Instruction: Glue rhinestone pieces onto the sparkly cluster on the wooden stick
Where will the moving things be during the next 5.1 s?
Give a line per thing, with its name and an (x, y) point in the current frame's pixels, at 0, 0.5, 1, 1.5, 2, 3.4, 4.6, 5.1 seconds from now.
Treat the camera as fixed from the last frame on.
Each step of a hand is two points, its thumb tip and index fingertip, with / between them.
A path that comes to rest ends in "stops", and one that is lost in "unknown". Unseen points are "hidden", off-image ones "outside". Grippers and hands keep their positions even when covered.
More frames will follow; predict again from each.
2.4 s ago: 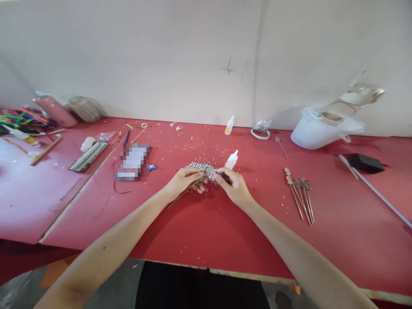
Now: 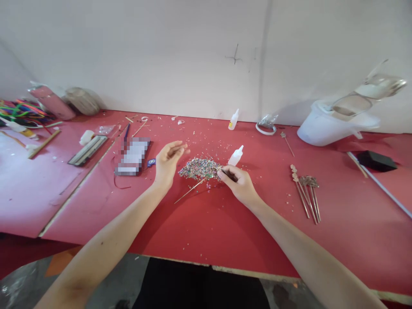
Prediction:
thin hair stick with sparkly ornament head: (194, 187) (194, 187) (202, 198) stops
left hand: (183, 151)/(182, 143) (208, 170)/(210, 162) (214, 185)/(217, 172) (201, 165)/(204, 164) (195, 168)/(197, 166) (195, 164)/(196, 166) (207, 185)/(210, 188) (189, 165)/(193, 164)

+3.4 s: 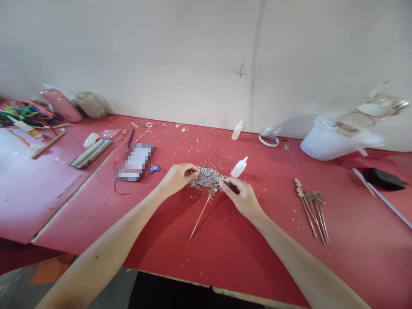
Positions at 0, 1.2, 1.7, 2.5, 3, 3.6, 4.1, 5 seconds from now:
thin hair stick with sparkly ornament head: (203, 211) (203, 211) (203, 211) (203, 211) (203, 211) (203, 211) (203, 211) (217, 219)
left hand: (198, 173)/(198, 174) (209, 196)/(212, 199) (191, 173)/(195, 172) (200, 180)/(199, 178) (198, 177)/(199, 178) (195, 171)/(199, 170) (199, 172)/(201, 168) (212, 193)/(211, 195)

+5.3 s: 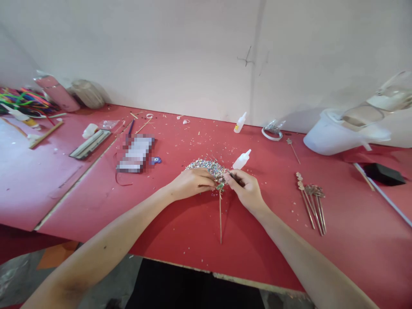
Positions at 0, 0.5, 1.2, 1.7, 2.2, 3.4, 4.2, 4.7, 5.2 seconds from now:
thin hair stick with sparkly ornament head: (220, 210) (210, 202) (200, 189) (198, 185) (198, 186) (197, 185) (198, 184) (198, 185) (202, 187)
left hand: (216, 187)/(215, 192) (220, 189)/(222, 170) (207, 173)/(209, 163) (204, 170)/(205, 159) (203, 170)/(205, 160) (202, 169)/(204, 159) (202, 168)/(204, 158) (202, 168)/(204, 158) (208, 169)/(209, 159)
right hand: (225, 175)/(229, 185) (225, 174)/(227, 183) (227, 174)/(225, 173) (228, 179)/(228, 182) (227, 180)/(225, 180) (227, 175)/(223, 174) (223, 174)/(220, 174) stops

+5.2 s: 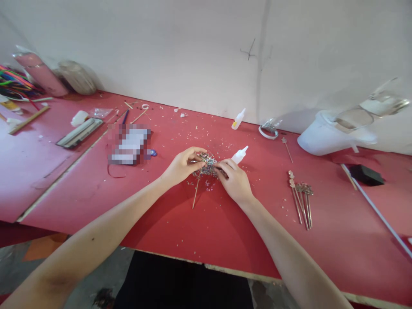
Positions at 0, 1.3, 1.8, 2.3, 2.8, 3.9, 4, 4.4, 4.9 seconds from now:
left hand: (204, 164)/(206, 154) (198, 158)/(198, 149) stops
right hand: (217, 169)/(213, 168) (215, 168)/(211, 166) (217, 164)/(213, 163) (216, 164)/(212, 163) (216, 170)/(213, 170) (223, 179)/(221, 180) stops

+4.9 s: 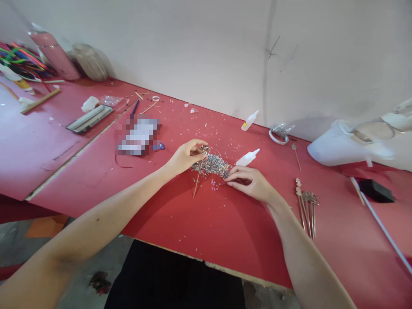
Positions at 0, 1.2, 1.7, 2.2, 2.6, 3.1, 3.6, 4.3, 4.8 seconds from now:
small white glue bottle with yellow label: (247, 158) (247, 158) (247, 158) (250, 151) (243, 150) (241, 150) (229, 154) stops
right hand: (229, 182)/(226, 183) (228, 179)/(224, 179) (227, 179)/(223, 180) (232, 170)/(229, 168) (238, 163)/(237, 161) (243, 157)/(245, 155) (236, 163)/(238, 157) (227, 170)/(221, 171) (227, 170)/(221, 171)

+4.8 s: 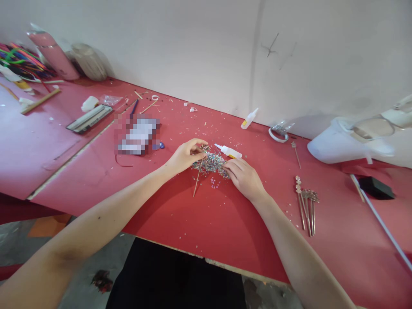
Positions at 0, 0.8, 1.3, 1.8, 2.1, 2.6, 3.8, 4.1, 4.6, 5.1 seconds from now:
right hand: (226, 168)/(221, 169) (226, 169)/(223, 169) (223, 170)/(218, 168) (221, 170)/(214, 168) (222, 168)/(217, 166) (219, 168)/(214, 166) (216, 165)/(210, 163) (216, 165)/(210, 164) (218, 167)/(213, 165) (227, 184)/(221, 182)

